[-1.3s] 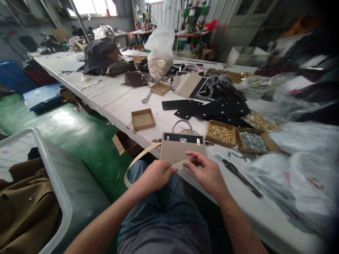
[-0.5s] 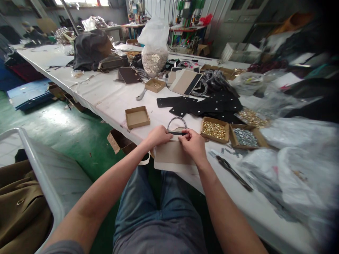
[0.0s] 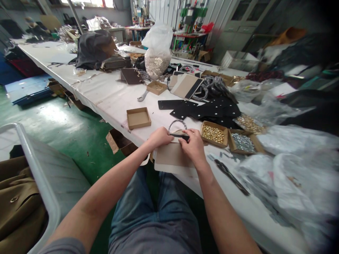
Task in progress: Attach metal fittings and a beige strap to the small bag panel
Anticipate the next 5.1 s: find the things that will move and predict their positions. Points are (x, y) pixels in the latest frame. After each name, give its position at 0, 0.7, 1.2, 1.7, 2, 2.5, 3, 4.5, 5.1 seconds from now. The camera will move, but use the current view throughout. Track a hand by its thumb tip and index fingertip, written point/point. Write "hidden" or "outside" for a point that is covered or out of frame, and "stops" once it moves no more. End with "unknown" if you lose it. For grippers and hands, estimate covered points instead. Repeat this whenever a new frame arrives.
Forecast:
beige bag panel with ring handle: (174, 153) (177, 155) (177, 155) (176, 155) (177, 155) (177, 156) (178, 157) (172, 161) (171, 161)
long beige strap: (146, 162) (145, 165) (146, 165) (145, 166) (145, 164) (144, 174) (143, 171) (122, 173) (124, 175)
left hand: (171, 138)/(168, 143) (171, 139)/(167, 144) (171, 139)/(167, 144) (174, 139)/(167, 144) (177, 140)/(166, 143) (173, 140)/(169, 144) (154, 111)/(150, 120) (160, 162)/(157, 168) (158, 154)/(159, 160)
right hand: (181, 138)/(182, 131) (180, 140)/(178, 133) (181, 140)/(179, 133) (176, 139)/(175, 135) (176, 140)/(175, 136) (176, 142)/(176, 136) (176, 142)/(175, 136) (159, 155)/(162, 155) (159, 141)/(159, 143)

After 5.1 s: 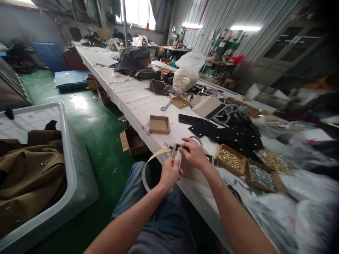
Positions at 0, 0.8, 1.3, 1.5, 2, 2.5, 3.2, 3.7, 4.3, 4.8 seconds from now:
beige bag panel with ring handle: (190, 169) (191, 169) (193, 168) (193, 169) (195, 170) (195, 170) (195, 172) (193, 171) (197, 167) (197, 167)
long beige strap: (145, 169) (145, 169) (144, 170) (144, 171) (143, 172) (141, 174) (144, 176) (148, 175) (162, 172) (167, 170)
left hand: (179, 159)/(179, 165) (178, 158)/(177, 164) (177, 158)/(177, 166) (177, 160)/(177, 169) (178, 162)/(177, 172) (177, 161)/(178, 173) (180, 172)/(182, 185) (182, 172)/(183, 182) (205, 182)/(203, 190) (214, 186)/(215, 195)
right hand: (182, 148)/(181, 150) (180, 147)/(178, 142) (178, 149)/(175, 145) (178, 149)/(174, 146) (179, 154)/(174, 148) (179, 155)/(180, 152) (178, 152)/(179, 152) (184, 142)/(180, 142) (206, 181)/(203, 178) (213, 181)/(210, 174)

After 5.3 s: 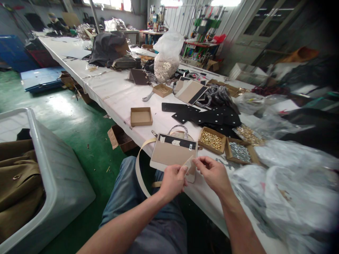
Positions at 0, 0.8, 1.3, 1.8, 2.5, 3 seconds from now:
long beige strap: (138, 168) (141, 165) (139, 167) (139, 169) (140, 172) (145, 177)
left hand: (187, 166)/(189, 176) (193, 154)/(194, 165) unknown
right hand: (194, 159)/(195, 163) (193, 144)/(195, 148) (192, 144)/(196, 144) (190, 145)/(189, 143) (191, 150)/(188, 145) (190, 150)/(189, 147)

